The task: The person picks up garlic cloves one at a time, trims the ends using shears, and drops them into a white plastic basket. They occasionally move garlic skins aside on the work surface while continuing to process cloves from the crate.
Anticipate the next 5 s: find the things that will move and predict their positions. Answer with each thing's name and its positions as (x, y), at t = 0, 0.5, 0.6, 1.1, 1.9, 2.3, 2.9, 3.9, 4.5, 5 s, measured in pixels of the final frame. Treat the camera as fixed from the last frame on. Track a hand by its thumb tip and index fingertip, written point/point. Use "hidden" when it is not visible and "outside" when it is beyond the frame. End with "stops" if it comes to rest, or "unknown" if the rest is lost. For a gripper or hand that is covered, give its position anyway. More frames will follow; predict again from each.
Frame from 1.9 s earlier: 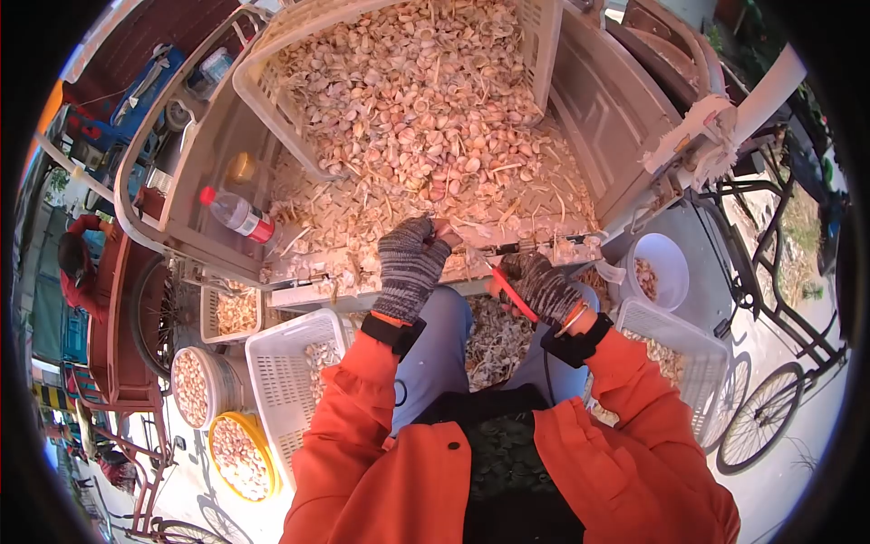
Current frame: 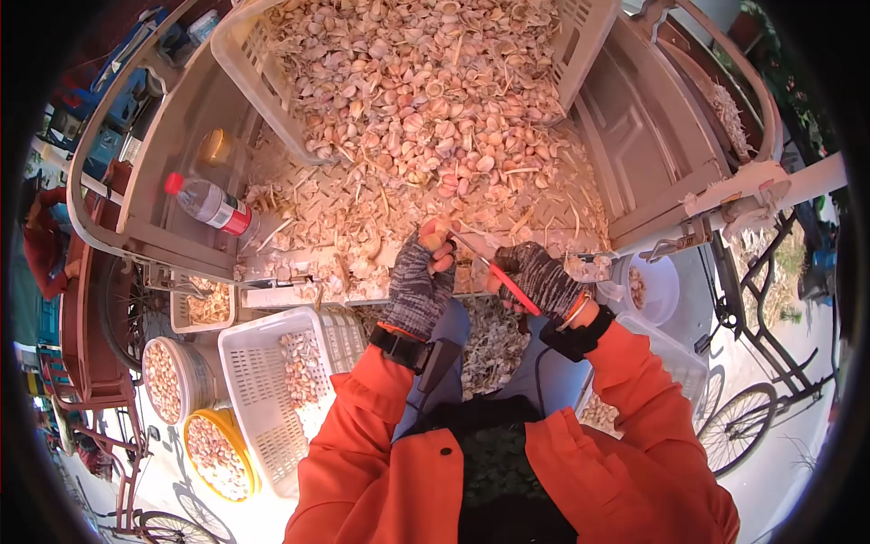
red-handled shears: (495, 269) (508, 176) (507, 174) (449, 177) (523, 197) (489, 207) (424, 181) (498, 198) (544, 280) (535, 164)
handful of garlic cloves: hidden hidden hidden hidden (437, 255) (365, 288) hidden hidden hidden hidden
left hand: (431, 235)/(433, 221) (451, 209)/(456, 192) (436, 198)/(435, 187) (424, 187)/(429, 190) (428, 224)/(442, 212) (346, 281)/(360, 259) (341, 267)/(337, 246) (484, 223)/(486, 215) (302, 378)/(291, 364) (504, 198)/(510, 186)
right hand: (493, 267)/(496, 261) (510, 178)/(518, 169) (510, 182)/(517, 169) (463, 185)/(459, 168) (521, 216)/(527, 204) (495, 216)/(500, 204) (435, 188)/(435, 172) (502, 216)/(507, 195) (552, 288)/(557, 271) (544, 177)/(548, 159)

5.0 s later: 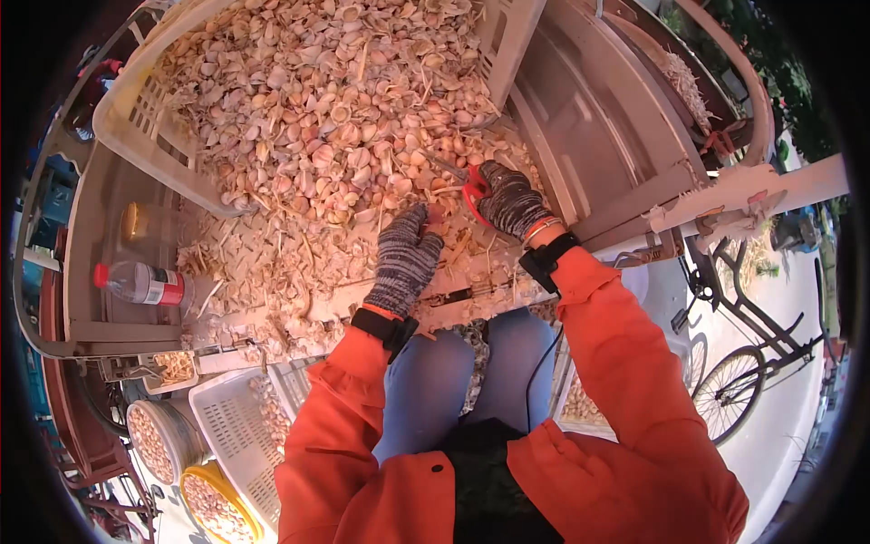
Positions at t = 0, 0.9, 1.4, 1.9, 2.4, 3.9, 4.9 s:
red-handled shears: (466, 180) (533, 331) (511, 222) (468, 163) (475, 166) (478, 185) (498, 215)
pale garlic clove: hidden (464, 324) (412, 289) hidden hidden hidden hidden
left hand: (431, 230)/(437, 215) (474, 325)/(473, 298) (413, 288)/(417, 270) (419, 209)/(411, 185) (425, 286)/(419, 259) (423, 227)/(423, 216) (453, 236)/(458, 217)
right hand: (478, 193)/(482, 171) (540, 350)/(550, 324) (505, 248)/(517, 235) (476, 165)/(474, 152) (485, 179)/(482, 161) (488, 196)/(487, 175) (477, 230)/(473, 224)

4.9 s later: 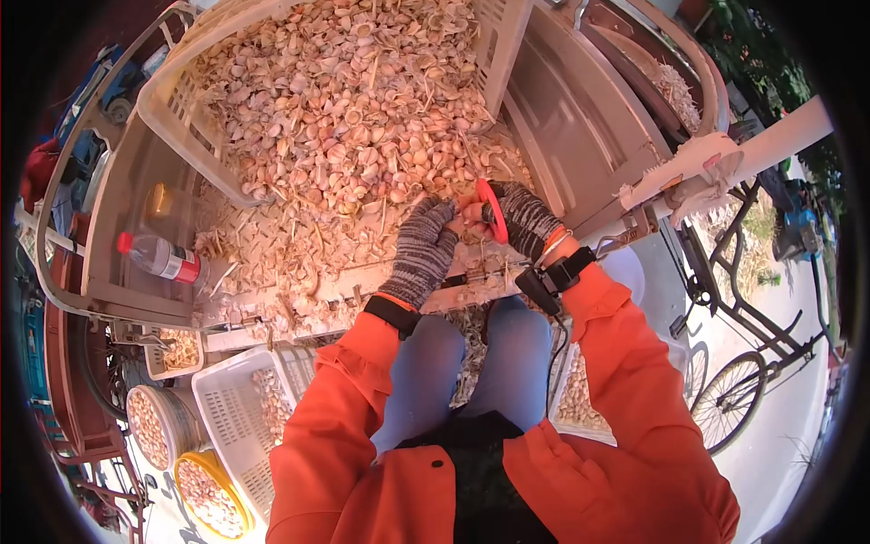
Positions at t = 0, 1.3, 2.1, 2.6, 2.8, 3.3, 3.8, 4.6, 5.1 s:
red-handled shears: (487, 201) (499, 208) (483, 214) (511, 291) (495, 300) (478, 145) (404, 173) (427, 209) (421, 196)
papery garlic clove: (458, 222) (410, 260) (461, 233) (460, 294) (444, 302) hidden hidden hidden hidden
left hand: (448, 220)/(452, 204) (414, 235)/(420, 235) (461, 234)/(457, 217) (470, 298)/(469, 288) (451, 306)/(451, 295) (276, 412)/(272, 406) (258, 368)/(245, 353) (386, 236)/(378, 228) (377, 223)/(374, 210)
right hand: (468, 214)/(466, 211) (490, 221)/(501, 210) (474, 226)/(471, 208) (518, 306)/(521, 286) (496, 314)/(504, 297) (479, 149)/(488, 137) (408, 178)/(411, 161) (436, 229)/(437, 209) (427, 213)/(431, 196)

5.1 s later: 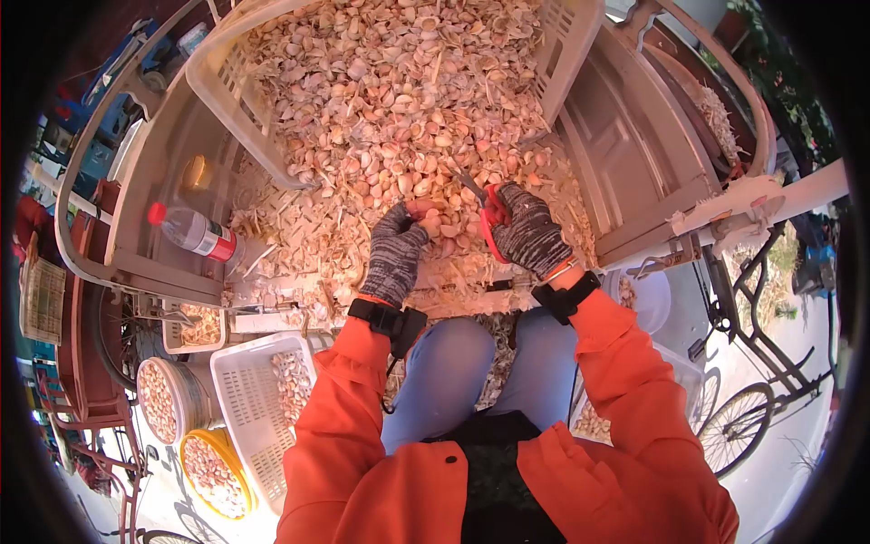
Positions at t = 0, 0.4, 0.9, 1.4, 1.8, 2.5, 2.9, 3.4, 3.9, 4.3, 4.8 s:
red-handled shears: (483, 199) (542, 260) (545, 316) (549, 284) (554, 290) (574, 303) (530, 246) (478, 225) (508, 290) (538, 334) (525, 360)
handful of garlic cloves: (430, 220) (422, 239) (438, 249) (436, 282) (455, 313) (497, 382) hidden hidden hidden hidden hidden
left hand: (436, 221)/(433, 207) (433, 252)/(428, 239) (445, 237)/(449, 242) (441, 257)/(451, 256) (456, 236)/(463, 213) (517, 391)/(515, 392) (325, 416)/(300, 397) (464, 243)/(462, 233) (466, 280)/(470, 268) (495, 331)/(499, 319) (484, 323)/(487, 315)
right hand: (487, 216)/(492, 199) (529, 271)/(538, 257) (539, 327)/(555, 307) (540, 300)/(548, 289) (553, 299)/(558, 289) (566, 310)/(557, 311) (530, 265)/(534, 242) (489, 229)/(491, 211) (493, 301)/(513, 275) (542, 351)/(552, 330) (518, 367)/(520, 382)

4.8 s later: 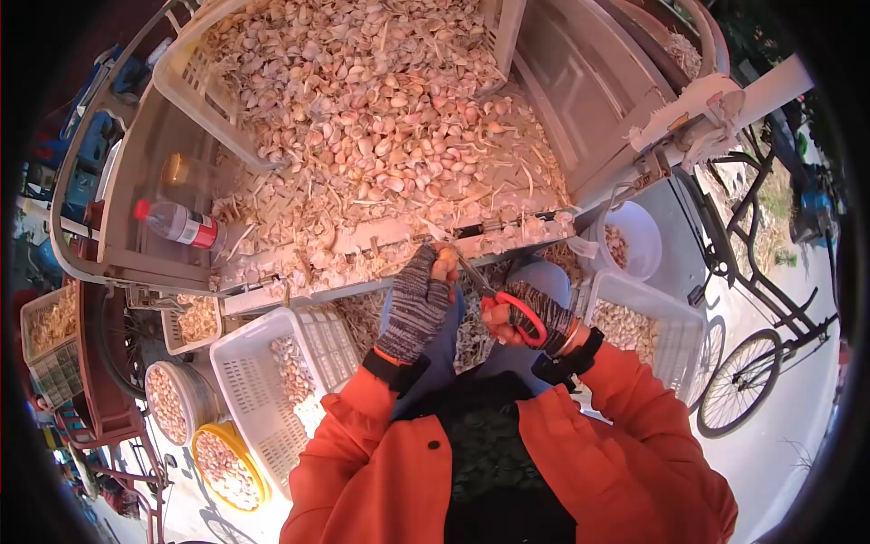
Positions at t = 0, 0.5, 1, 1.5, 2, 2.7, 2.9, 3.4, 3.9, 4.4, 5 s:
red-handled shears: (495, 296) (465, 162) (444, 169) (432, 154) (439, 163) (441, 148) (469, 172) (517, 255) (496, 157) (474, 126) (512, 182)
handful of garlic cloves: (446, 257) (426, 221) (409, 192) (417, 208) (421, 201) hidden hidden hidden hidden hidden hidden
garlic clove with loose skin: hidden hidden hidden hidden hidden hidden (428, 222) (468, 290) (436, 232) hidden hidden
left hand: (446, 261)/(451, 255) (422, 189)/(418, 174) (417, 201)/(420, 188) (398, 189)/(420, 188) (412, 184)/(423, 174) (288, 317)/(275, 300) (408, 244)/(404, 227) (445, 293)/(447, 279) (434, 223)/(444, 217) (449, 154)/(447, 147) (464, 188)/(463, 178)
right hand: (489, 304)/(493, 321) (472, 168)/(475, 156) (455, 178)/(451, 159) (435, 163)/(441, 149) (443, 168)/(448, 158) (441, 168)/(448, 152) (442, 205)/(452, 190) (486, 286)/(484, 283) (502, 170)/(506, 156) (476, 134)/(479, 124) (508, 208)/(521, 183)

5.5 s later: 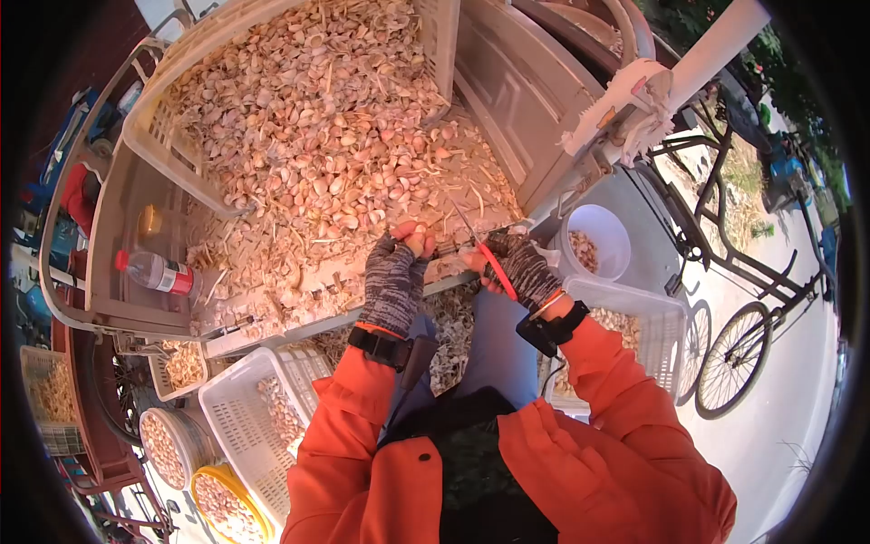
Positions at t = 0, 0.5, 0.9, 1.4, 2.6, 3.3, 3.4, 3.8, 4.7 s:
red-handled shears: (483, 249) (507, 273) (411, 177) (462, 160) (427, 225) (470, 189) (452, 150) (444, 134) (432, 159)
handful of garlic cloves: (415, 242) hidden hidden hidden (394, 251) (387, 234) (380, 237) (399, 187) (389, 215)
left hand: (412, 238)/(408, 226) (501, 249)/(515, 231) (404, 200)/(397, 186) (411, 201)/(402, 179) (384, 242)/(393, 235) (384, 226)/(396, 221) (376, 225)/(390, 222) (388, 174)/(408, 177) (388, 202)/(401, 194)
right hand: (473, 261)/(481, 265) (504, 281)/(503, 263) (423, 186)/(422, 171) (443, 175)/(444, 179) (423, 256)/(435, 223) (453, 205)/(467, 198) (448, 166)/(460, 158) (440, 148)/(445, 141) (427, 194)/(426, 163)

